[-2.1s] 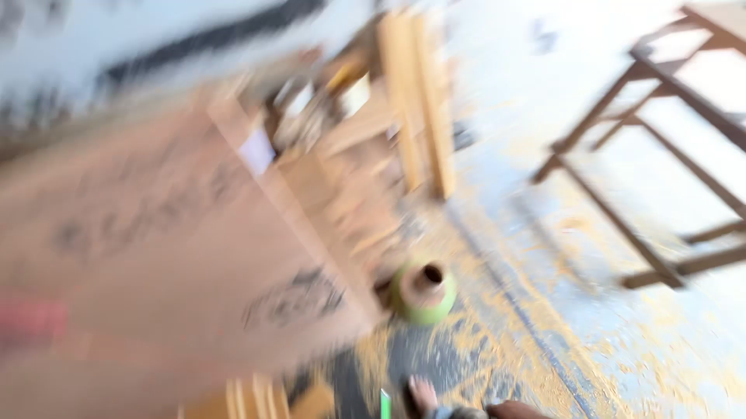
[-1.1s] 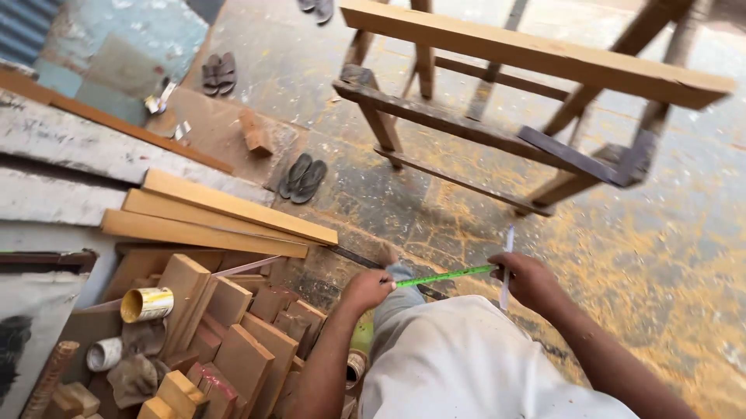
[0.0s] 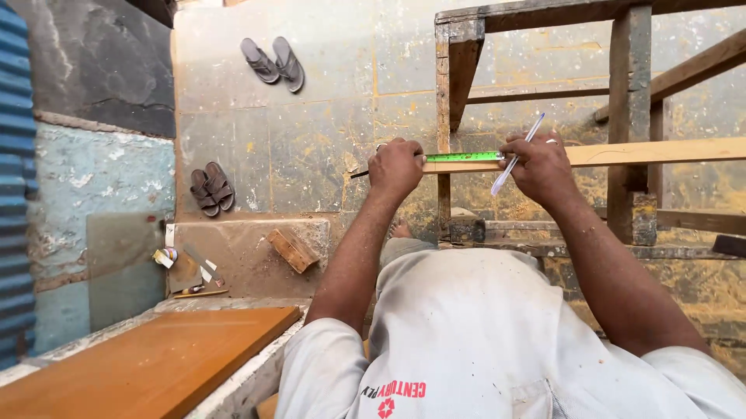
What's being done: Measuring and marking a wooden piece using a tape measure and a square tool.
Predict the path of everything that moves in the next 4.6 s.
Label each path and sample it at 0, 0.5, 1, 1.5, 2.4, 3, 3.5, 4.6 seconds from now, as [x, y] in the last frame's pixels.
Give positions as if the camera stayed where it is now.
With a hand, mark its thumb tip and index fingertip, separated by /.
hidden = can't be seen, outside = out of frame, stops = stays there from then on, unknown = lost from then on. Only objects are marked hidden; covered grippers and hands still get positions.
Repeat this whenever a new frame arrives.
tape measure with green blade: [455, 157] [463, 155] [461, 150] [460, 148] [460, 146] [461, 148] [441, 150] [456, 146]
white ballpoint pen: [518, 154] [527, 152] [526, 144] [588, 157] [557, 159] [538, 171] [492, 160] [572, 146]
right hand: [499, 160]/[502, 152] [506, 161]/[510, 150] [505, 154]/[509, 146] [568, 147]/[560, 136] [528, 156]/[526, 150] [507, 166]/[504, 162] [464, 158]/[465, 155] [549, 136]/[554, 127]

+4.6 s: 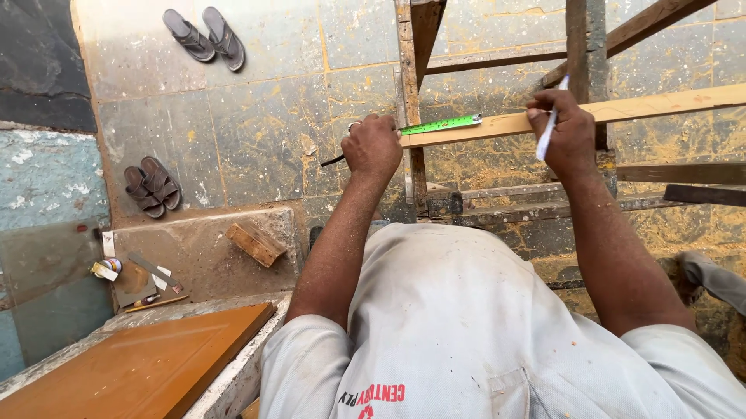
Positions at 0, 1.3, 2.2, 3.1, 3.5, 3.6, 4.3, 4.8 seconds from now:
tape measure with green blade: [434, 126] [458, 123] [452, 124] [454, 124] [453, 126] [453, 125] [454, 124] [417, 180]
white ballpoint pen: [551, 119] [553, 114] [523, 130] [522, 129] [511, 132] [511, 132] [514, 131] [650, 196]
left hand: [398, 134]/[390, 133] [396, 137]/[386, 136] [396, 134]/[386, 136] [398, 134]/[386, 137] [396, 133]/[386, 137] [396, 133]/[385, 137] [397, 133]/[387, 136] [430, 168]/[419, 156]
right hand: [528, 110]/[532, 100] [534, 115]/[545, 113] [491, 124]/[484, 117] [492, 128]/[489, 124] [484, 132]/[482, 129] [484, 132]/[481, 128] [486, 133]/[483, 130] [643, 173]/[645, 170]

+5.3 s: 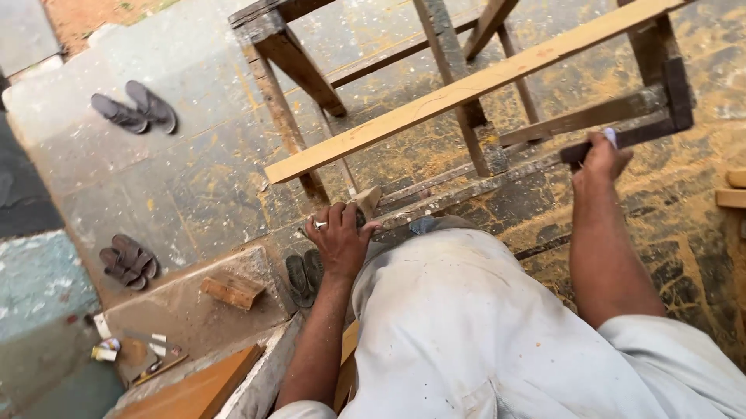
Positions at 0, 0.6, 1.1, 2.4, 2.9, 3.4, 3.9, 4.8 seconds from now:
tape measure with green blade: [353, 216] [325, 257] stops
white ballpoint pen: [608, 137] [467, 175] [426, 108] [352, 114] [309, 153] [310, 141] [313, 141] [295, 139]
dark metal try square: [645, 132] [400, 156] [314, 145] [344, 200] [351, 199] [345, 196] [344, 194] [336, 197]
left hand: [379, 223]/[352, 206] [387, 89]/[375, 87] [385, 113]/[374, 104] [392, 126]/[378, 121] [396, 116]/[375, 104] [387, 116]/[373, 105] [386, 115]/[369, 104] [376, 120]/[366, 112]
right hand: [592, 133]/[613, 142] [450, 183]/[461, 165] [414, 133]/[414, 102] [337, 137]/[345, 135] [313, 170]/[316, 162] [309, 169]/[313, 156] [311, 170]/[314, 157] [295, 171]/[298, 158]

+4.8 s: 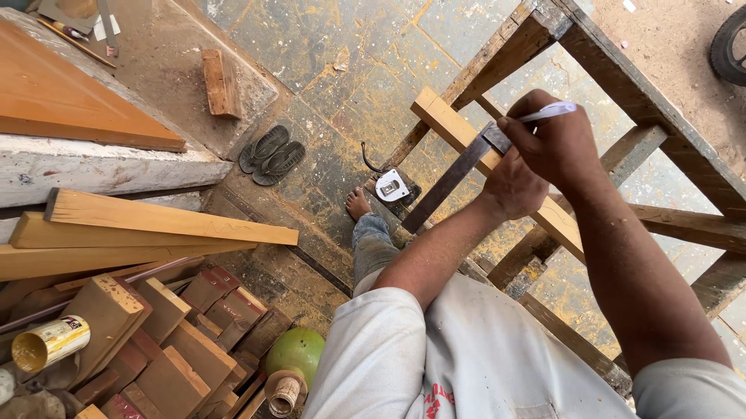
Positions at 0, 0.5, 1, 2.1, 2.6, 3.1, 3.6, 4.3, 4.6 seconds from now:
tape measure with green blade: [392, 186] [392, 186] [392, 186] [392, 186] [392, 186] [418, 184] [448, 171] stops
white ballpoint pen: [539, 115] [541, 120] [515, 110] [648, 194] [590, 274] [622, 342] [617, 356] [556, 410] [589, 389]
dark metal try square: [457, 171] [439, 157] [444, 162] [451, 160] [609, 239] [649, 317] [641, 339] [583, 401] [608, 355]
long light wooden plank: [558, 223] [558, 223] [558, 223] [558, 223] [558, 223] [558, 223] [558, 223] [579, 227] [592, 218]
left hand: [541, 175]/[545, 163] [521, 162]/[519, 159] [530, 168]/[532, 157] [543, 162]/[534, 171] [534, 223]/[544, 179] [396, 193]/[399, 160] [495, 198]/[516, 158] [521, 197]/[571, 179] [579, 243]/[578, 223]
right hand: [498, 126]/[513, 124] [506, 126]/[520, 125] [483, 121]/[495, 120] [630, 174]/[621, 171] [573, 248]/[571, 253] [621, 319]/[622, 326] [610, 332]/[613, 340] [562, 387]/[564, 394] [581, 361]/[581, 372]

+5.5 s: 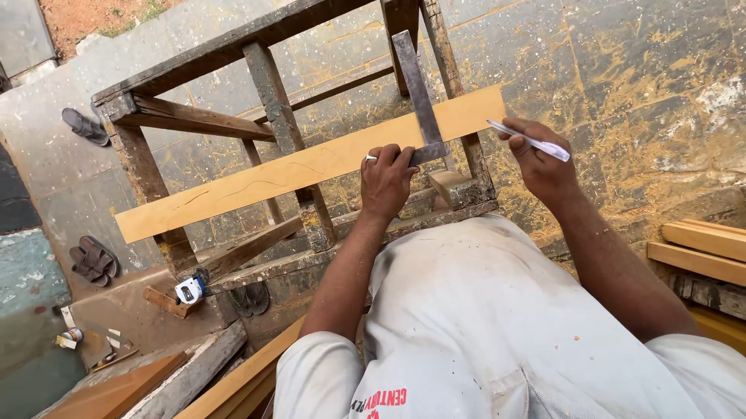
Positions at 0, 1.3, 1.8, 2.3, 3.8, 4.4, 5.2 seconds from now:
white ballpoint pen: [530, 141] [480, 128] [493, 124] [483, 119] [507, 96] [490, 94] [512, 105]
dark metal try square: [421, 102] [423, 101] [423, 102] [424, 103] [445, 90] [444, 91] [451, 89]
left hand: [417, 171]/[410, 149] [419, 171]/[409, 150] [418, 172]/[410, 151] [421, 172]/[412, 151] [441, 160]/[436, 139] [438, 161]/[433, 139] [444, 159]/[440, 138]
right hand: [512, 135]/[511, 114] [461, 139]/[456, 133] [469, 133]/[463, 130] [458, 124]/[456, 120] [484, 96]/[479, 93] [470, 97]/[467, 91] [487, 115]/[488, 113]

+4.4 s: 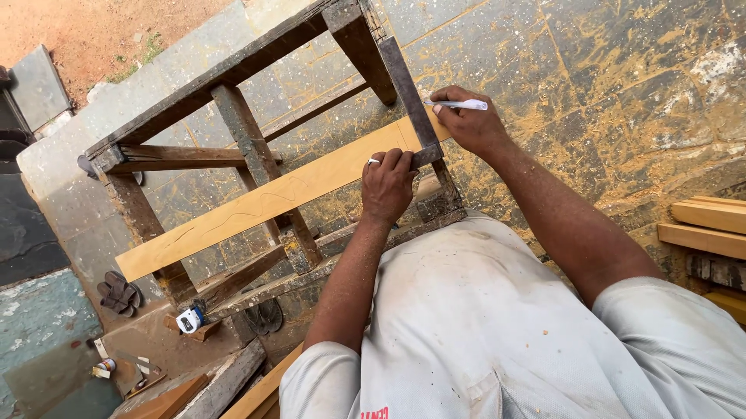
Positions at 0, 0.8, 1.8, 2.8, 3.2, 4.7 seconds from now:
white ballpoint pen: [458, 104] [482, 112] [486, 129] [338, 220] [321, 226] [241, 208]
dark metal try square: [413, 105] [420, 102] [423, 97] [269, 203] [249, 206] [250, 176]
left hand: [415, 174]/[408, 153] [421, 171]/[414, 151] [423, 169]/[416, 146] [324, 223]/[330, 219] [298, 233]/[292, 231] [309, 215]/[306, 208]
right hand: [438, 109]/[435, 102] [458, 125]/[459, 123] [466, 142]/[465, 141] [339, 230]/[319, 221] [323, 232]/[303, 224] [249, 229]/[253, 221]

